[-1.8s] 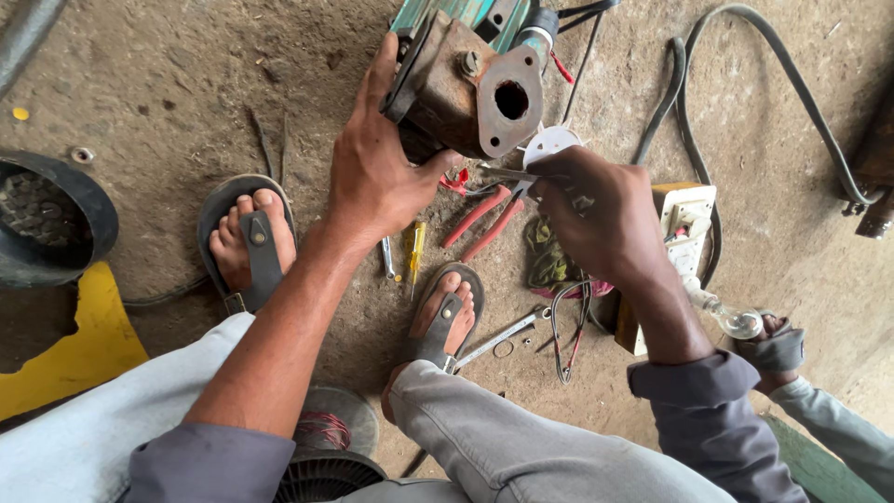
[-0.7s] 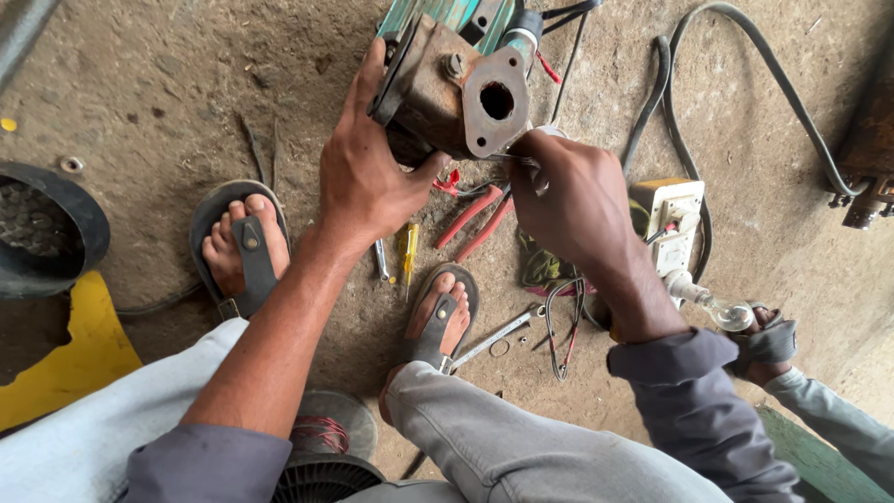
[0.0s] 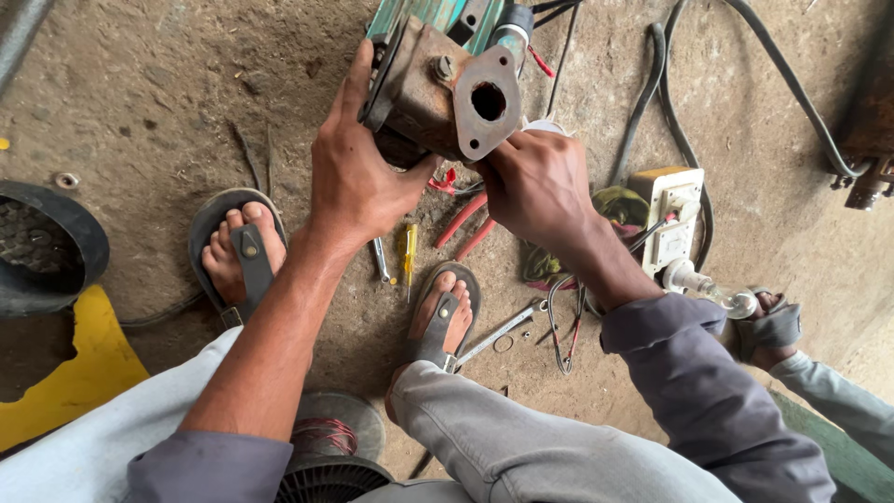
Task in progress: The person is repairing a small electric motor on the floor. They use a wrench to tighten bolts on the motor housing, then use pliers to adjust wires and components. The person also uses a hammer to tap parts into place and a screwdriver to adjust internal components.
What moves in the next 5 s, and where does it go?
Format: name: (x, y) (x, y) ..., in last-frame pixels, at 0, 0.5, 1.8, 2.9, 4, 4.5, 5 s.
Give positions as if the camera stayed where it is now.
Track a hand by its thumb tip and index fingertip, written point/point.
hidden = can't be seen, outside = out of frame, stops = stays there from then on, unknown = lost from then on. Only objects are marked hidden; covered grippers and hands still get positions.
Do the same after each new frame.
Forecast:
teal electric motor with rusty pump housing: (441, 70) (441, 69) (468, 66) (468, 66) (458, 91) (461, 100) (469, 82)
small steel wrench: hidden hidden (398, 183) (365, 168) (375, 157) (368, 157) (369, 147)
left hand: (443, 153)/(356, 44) (441, 155)/(361, 48) (386, 180)/(381, 173) (386, 178)/(380, 177) (381, 161)/(377, 159) (375, 161)/(368, 152) (394, 158)/(344, 146)
right hand: (479, 159)/(478, 155) (478, 164)/(479, 157) (410, 200)/(407, 201) (518, 166)/(512, 132) (446, 99)/(454, 38) (450, 103)/(456, 44) (467, 88)/(455, 40)

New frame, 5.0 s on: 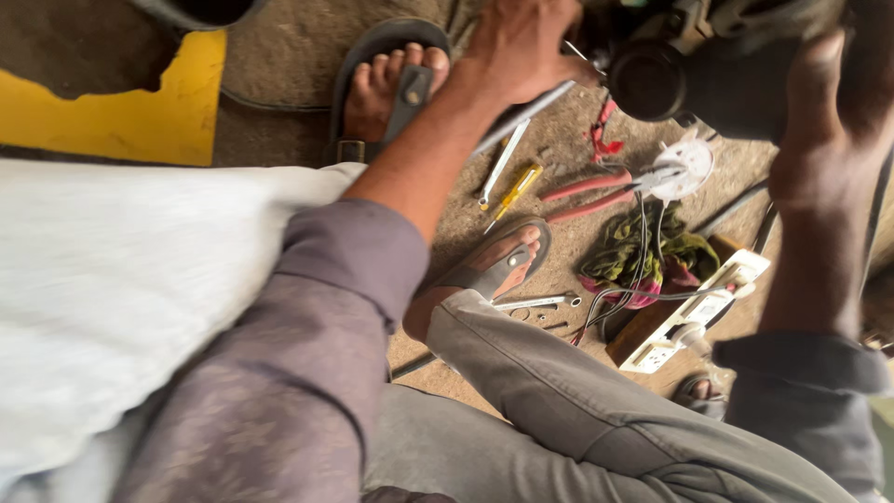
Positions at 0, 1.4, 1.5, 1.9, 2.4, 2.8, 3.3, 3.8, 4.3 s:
teal electric motor with rusty pump housing: (712, 63) (707, 9) (705, 9) (702, 9) (692, 14) (692, 12) (694, 31) (687, 44) outside
small steel wrench: (577, 53) (576, 61) (576, 60) (576, 58) (572, 59) (568, 59) (556, 70) (559, 76) (586, 53)
left hand: (591, 80)/(554, 34) (576, 53)/(556, 68) (563, 55)/(553, 63) (566, 53)/(554, 57) (550, 65)/(549, 52) (566, 61)/(551, 62) (545, 62)/(538, 76) (552, 72)/(555, 69) (572, 62)/(573, 62)
right hand: (820, 52)/(821, 3) (704, 75)/outside (688, 78)/outside (687, 79)/outside (680, 80)/outside (674, 79)/outside (685, 80)/outside (679, 89)/outside (775, 15)/outside

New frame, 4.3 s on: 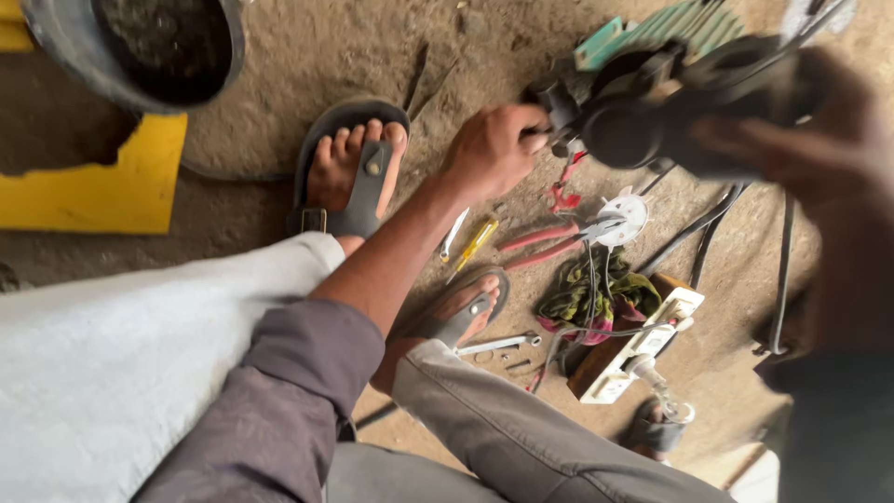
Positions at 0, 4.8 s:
small steel wrench: (545, 136) (608, 88)
left hand: (532, 144)/(533, 141) (617, 96)/(571, 118)

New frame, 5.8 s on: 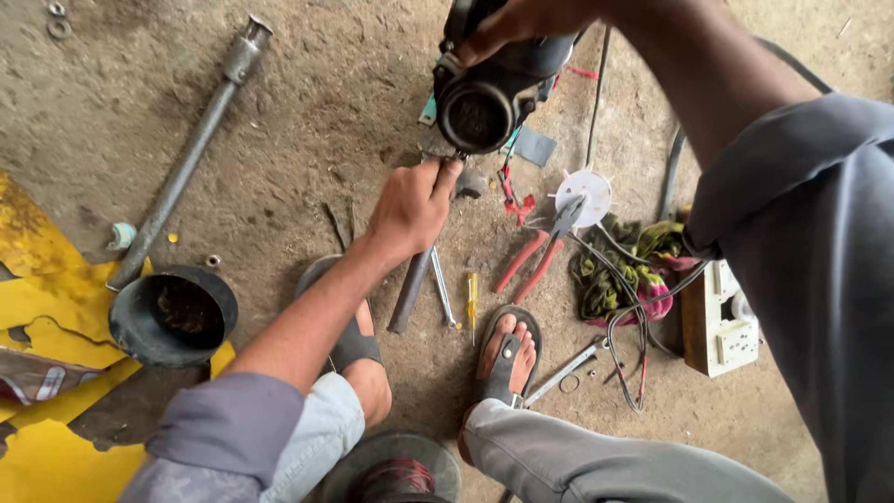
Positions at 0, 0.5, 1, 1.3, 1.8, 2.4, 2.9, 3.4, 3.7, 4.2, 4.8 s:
teal electric motor with rusty pump housing: (496, 70) (514, 53) (516, 55) (498, 49) (484, 53) (472, 56) (477, 62) (468, 51) (469, 47) (466, 51) (470, 63)
small steel wrench: (453, 161) (457, 111) (462, 55) (446, 27) (438, 30) (426, 41) (421, 43) (415, 45) (423, 48) (420, 38) (430, 51)
left hand: (457, 165)/(451, 192) (443, 134)/(437, 153) (463, 42)/(445, 82) (445, 27)/(423, 51) (439, 28)/(389, 36) (440, 38)/(391, 23) (430, 42)/outside (422, 38)/(398, 64) (420, 47)/(398, 80) (428, 30)/(397, 45) (428, 48)/(407, 36)
right hand: (460, 73)/(487, 19) (454, 62)/(487, 10) (452, 59)/(487, 9) (459, 59)/(491, 8) (457, 54)/(491, 2) (467, 50)/outside (470, 48)/outside (465, 39)/outside (460, 34)/outside (456, 37)/outside (472, 54)/outside

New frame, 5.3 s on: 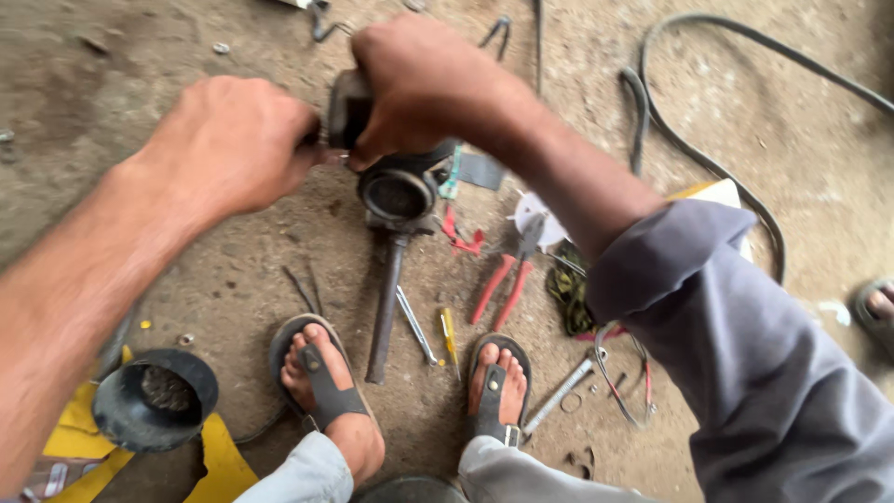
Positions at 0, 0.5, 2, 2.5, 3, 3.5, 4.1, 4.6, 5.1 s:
teal electric motor with rusty pump housing: (395, 147) (402, 139) (414, 162) stops
white switchboard box with light bulb: (715, 217) (715, 217) (742, 261) (736, 242) (750, 217) (741, 209) (736, 222) (728, 216) (727, 212)
left hand: (326, 156)/(294, 146) (315, 209)/(308, 207) (323, 224)/(319, 207) (298, 214)/(313, 205) unknown
right hand: (365, 163)/(387, 89) (370, 227)/(377, 161) (675, 238)/(729, 210) (713, 219)/(735, 208) (680, 214)/(740, 184) (691, 205)/(740, 186) (745, 191)/(765, 185) (730, 192)/(752, 184) (747, 195)/(776, 187)

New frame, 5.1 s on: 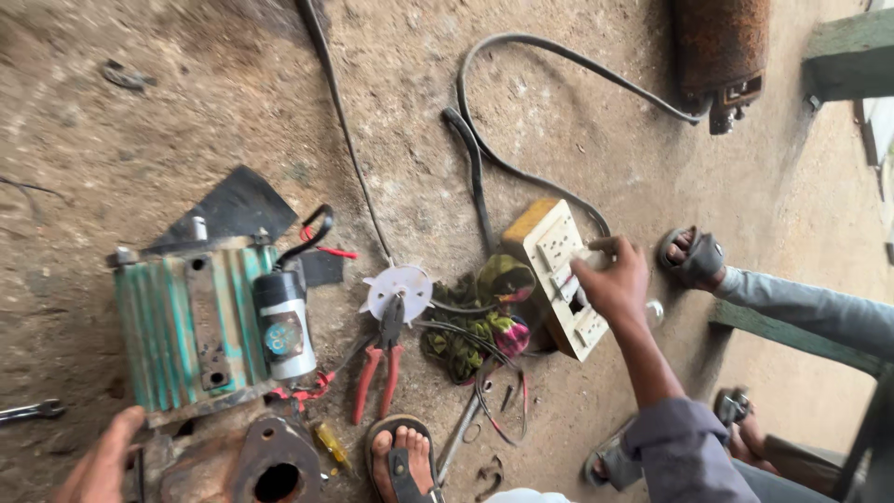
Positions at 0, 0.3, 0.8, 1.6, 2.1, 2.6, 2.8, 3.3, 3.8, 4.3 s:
teal electric motor with rusty pump housing: (212, 361) (212, 361) (238, 392) (58, 446) (80, 435) (112, 419) (130, 400) (134, 404) (131, 403) (130, 428)
red-handled pliers: (383, 359) (383, 359) (383, 359) (383, 359) (378, 377) (280, 321) (266, 313) (286, 305) (266, 302) (254, 316)
left hand: (166, 467)/(135, 408) outside/(156, 437) outside/(100, 435) outside outside outside outside outside outside outside
right hand: (573, 265)/(593, 250) (477, 306)/(486, 275) outside/(273, 450) (323, 464)/(334, 452) (364, 403)/(379, 380) (283, 367)/(273, 341) (270, 369)/(258, 328) (293, 347)/(295, 320) (297, 354)/(320, 337) (285, 349)/(243, 297)

